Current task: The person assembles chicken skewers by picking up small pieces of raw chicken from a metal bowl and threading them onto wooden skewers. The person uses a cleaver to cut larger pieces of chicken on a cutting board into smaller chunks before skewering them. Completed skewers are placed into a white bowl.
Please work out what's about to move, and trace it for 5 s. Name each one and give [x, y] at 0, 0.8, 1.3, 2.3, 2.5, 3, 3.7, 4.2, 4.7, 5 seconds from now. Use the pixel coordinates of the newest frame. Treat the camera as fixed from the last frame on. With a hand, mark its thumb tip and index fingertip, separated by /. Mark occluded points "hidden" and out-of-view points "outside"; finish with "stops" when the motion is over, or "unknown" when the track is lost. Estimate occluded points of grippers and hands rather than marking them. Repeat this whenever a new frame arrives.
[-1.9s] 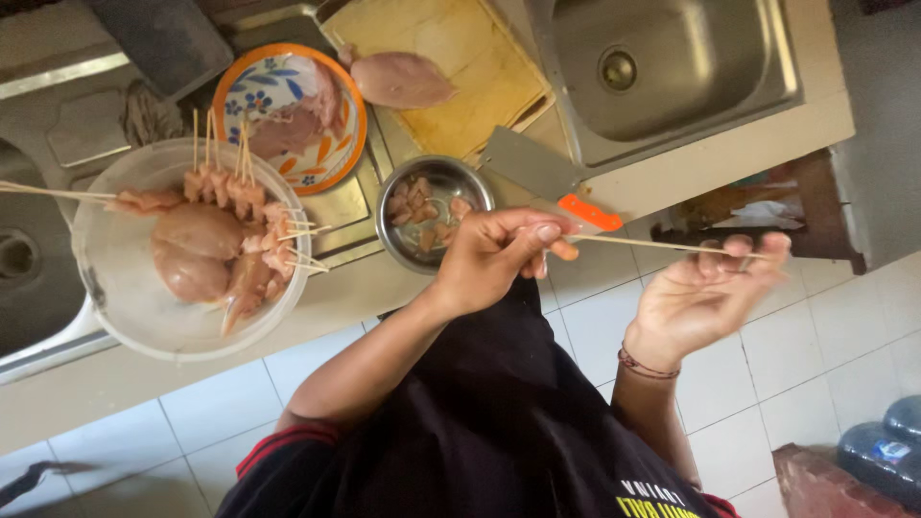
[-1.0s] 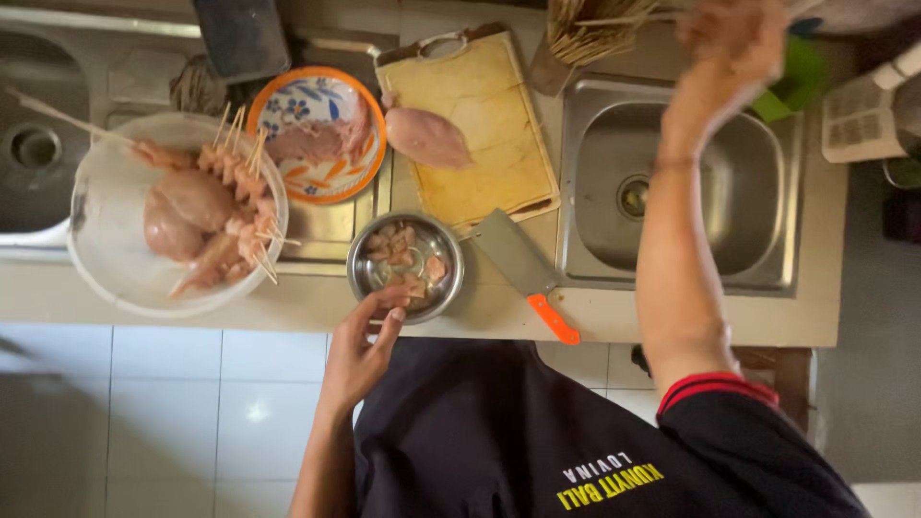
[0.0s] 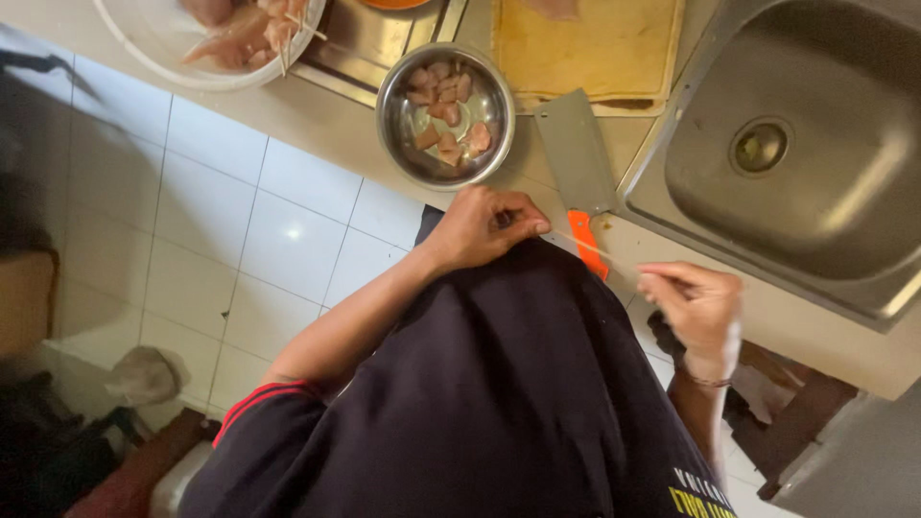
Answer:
wooden skewer: [619, 266] [651, 193] [728, 187] [728, 191] [724, 209] [752, 248] [740, 264] [696, 238] [699, 186] [796, 173]
small raw chicken piece: hidden hidden [554, 118] hidden hidden [632, 173] [667, 190] [684, 177] [700, 166] [800, 161]
left hand: [543, 226]/[541, 223] [468, 105]/[458, 92] [526, 106]/[524, 86] [552, 133]/[549, 124] [577, 137]/[575, 130] [629, 184]/[643, 163] [679, 218]/[721, 135] [716, 137]/[720, 195] [682, 180]/[708, 188] [421, 88]/[423, 83]
right hand: [651, 274]/[646, 269] [678, 231]/[672, 221] [726, 227]/[724, 221] [745, 240]/[741, 234] [761, 246]/[761, 236] [849, 291]/[853, 289] [825, 313]/[819, 306] [737, 288]/[745, 277] [708, 267]/[702, 244] [771, 251]/[763, 237]

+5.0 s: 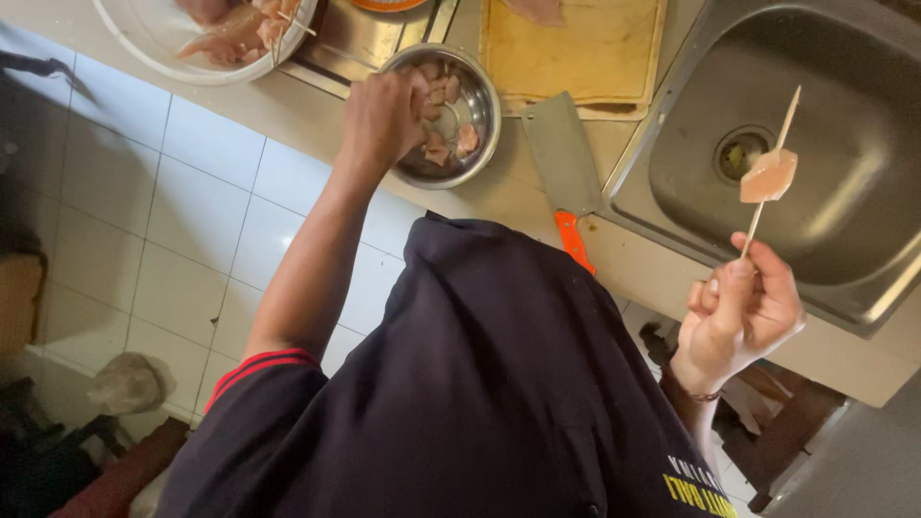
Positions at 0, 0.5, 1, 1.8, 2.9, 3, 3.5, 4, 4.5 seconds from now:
wooden skewer: [766, 187] [763, 187] [756, 186] [699, 198] [644, 245] [678, 238] [591, 177] [667, 161] [606, 142]
cleaver with orange handle: [561, 173] [561, 173] [561, 173] [561, 173] [561, 173] [561, 173] [572, 171] [639, 134] [588, 128]
small raw chicken piece: [768, 176] [764, 177] [755, 176] [694, 184] [628, 233] [664, 218] [587, 167] [670, 146] [604, 130]
small raw chicken piece: hidden hidden hidden [438, 73] [568, 170] [552, 136] [540, 60] [557, 70] [552, 69]
left hand: [418, 98]/[420, 94] [409, 115]/[402, 97] [421, 109]/[421, 89] [435, 71]/[449, 71] [547, 191]/[569, 150] [536, 150]/[539, 119] [545, 65]/[534, 57] [554, 88]/[546, 48] [555, 76]/[553, 67]
right hand: [743, 260]/[736, 246] [742, 258]/[738, 244] [737, 255]/[735, 241] [705, 257]/[701, 242] [719, 296]/[722, 285] [738, 281]/[723, 278] [575, 240]/[602, 224] [621, 216]/[643, 232] [587, 205]/[608, 208]

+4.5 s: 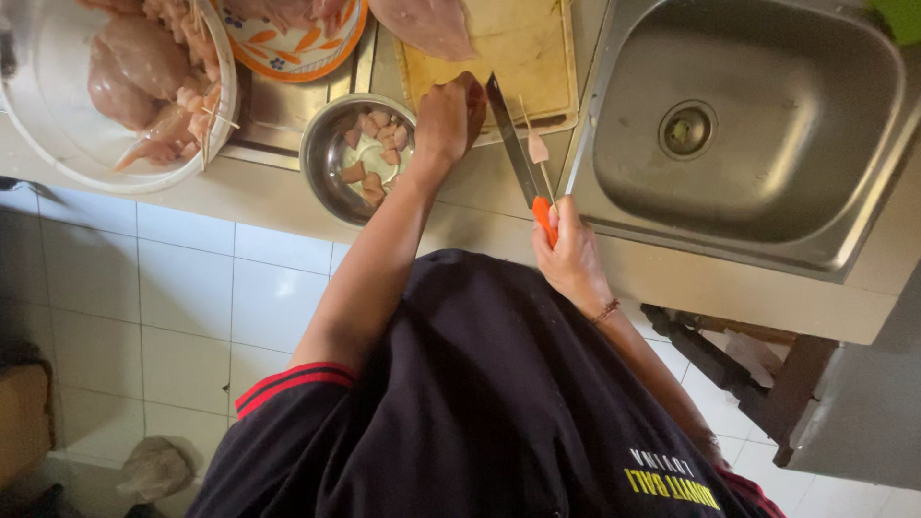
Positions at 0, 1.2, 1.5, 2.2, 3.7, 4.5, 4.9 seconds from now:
wooden skewer: [541, 158] [537, 142] [557, 145] [533, 138] [638, 201] [672, 234] [675, 249]
cleaver with orange handle: [518, 154] [520, 137] [537, 138] [517, 132] [541, 202] stops
small raw chicken piece: [537, 147] [532, 130] [554, 134] [528, 126] [630, 185] [670, 228] [659, 229]
small raw chicken piece: [476, 95] [489, 95] [492, 95] hidden [556, 125] [614, 187] [604, 197]
left hand: [481, 100]/[477, 93] [467, 93]/[467, 76] [492, 104]/[489, 85] [488, 95]/[489, 91] [555, 132]/[561, 117] [609, 192]/[630, 170] [613, 207]/[647, 191]
right hand: [538, 221]/[557, 220] [537, 202]/[555, 195] [551, 205]/[571, 204] [533, 197]/[550, 190] [666, 241]/[664, 226] [728, 279]/[737, 268] [720, 287]/[730, 272]

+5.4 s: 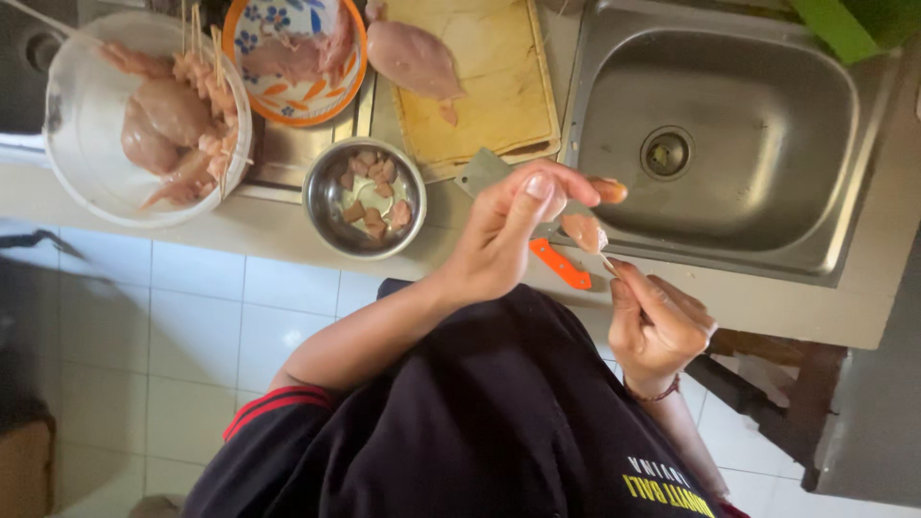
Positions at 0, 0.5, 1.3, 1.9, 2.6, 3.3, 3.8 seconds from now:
wooden skewer: [593, 248] [566, 238] [509, 220] [469, 217] [412, 248] [396, 239] [394, 234]
small raw chicken piece: [584, 232] [567, 235] [509, 220] [468, 216] [418, 251] [403, 245] [395, 235]
small raw chicken piece: [548, 207] [543, 218] [500, 196] [458, 190] [402, 238] [387, 221] [386, 213]
small raw chicken piece: hidden hidden hidden hidden [290, 204] [314, 192] [319, 193]
left hand: [543, 178]/[591, 200] [542, 233]/[569, 237] [400, 193]/[392, 188] [410, 198]/[416, 187] [302, 222]/[282, 202] [232, 184]/[277, 173] [242, 205]/[275, 205]
right hand: [619, 270]/[625, 257] [592, 281]/[583, 268] [525, 272]/[517, 253] [479, 270]/[483, 251] [454, 284]/[444, 267] [420, 286]/[423, 276] [403, 285]/[407, 261]

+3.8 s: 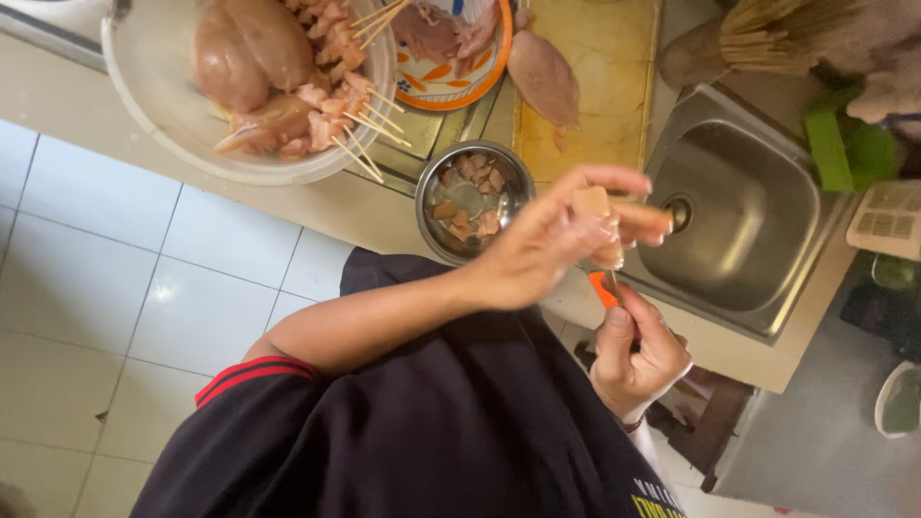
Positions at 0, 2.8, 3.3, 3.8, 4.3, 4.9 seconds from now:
wooden skewer: hidden hidden [747, 325] [626, 322] [662, 286] [678, 347]
pale raw chicken piece: hidden hidden hidden [513, 176] [570, 218] [613, 270]
left hand: [591, 209]/[615, 216] [505, 280]/[512, 281] [473, 173]/[475, 162] [509, 179]/[514, 183] [573, 223]/[593, 218] [609, 272]/[633, 252]

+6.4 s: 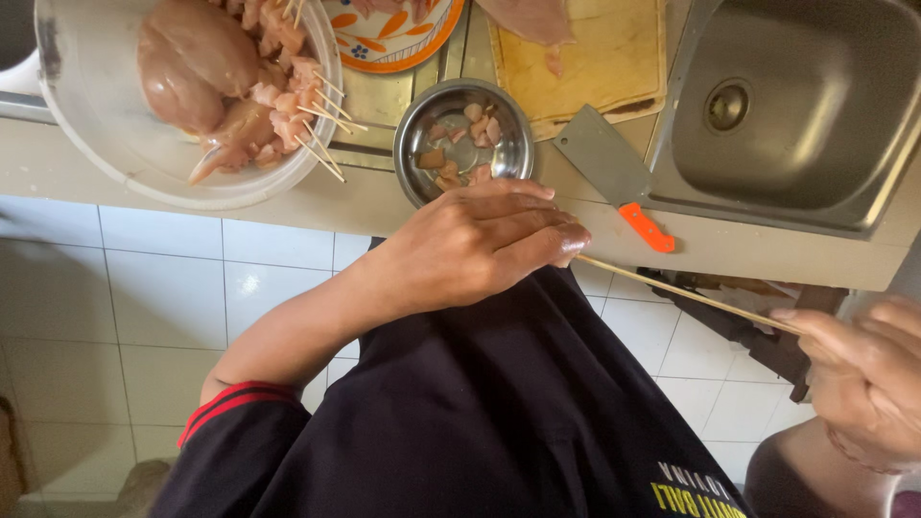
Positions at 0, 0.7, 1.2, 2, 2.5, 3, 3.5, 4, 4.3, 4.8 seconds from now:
wooden skewer: [694, 296] [694, 249] [618, 237] [586, 254] [612, 199] [746, 179] [727, 159] [679, 266] [674, 286] [684, 301]
pale raw chicken piece: [567, 252] [633, 194] hidden hidden hidden [735, 192] [713, 187] [691, 269] [683, 289] [668, 295]
small raw chicken piece: hidden hidden hidden hidden hidden hidden hidden [510, 228] [520, 261] [555, 278]
left hand: [563, 256]/[575, 232] [542, 241]/[591, 142] [570, 138]/[613, 184] [561, 171]/[599, 204] [608, 195]/[634, 241] [462, 168]/[472, 134] [453, 164]/[447, 147] [520, 225]/[548, 222] [534, 280]/[547, 254] [566, 307]/[575, 272]
right hand: [806, 322]/[797, 308] [775, 304]/[782, 289] [644, 302]/[623, 287] [580, 322]/[568, 325] [607, 300]/[592, 307] [693, 271]/[676, 274] [681, 267]/[663, 274] [775, 304]/[773, 286] [791, 323]/[778, 306] [791, 327]/[777, 316]

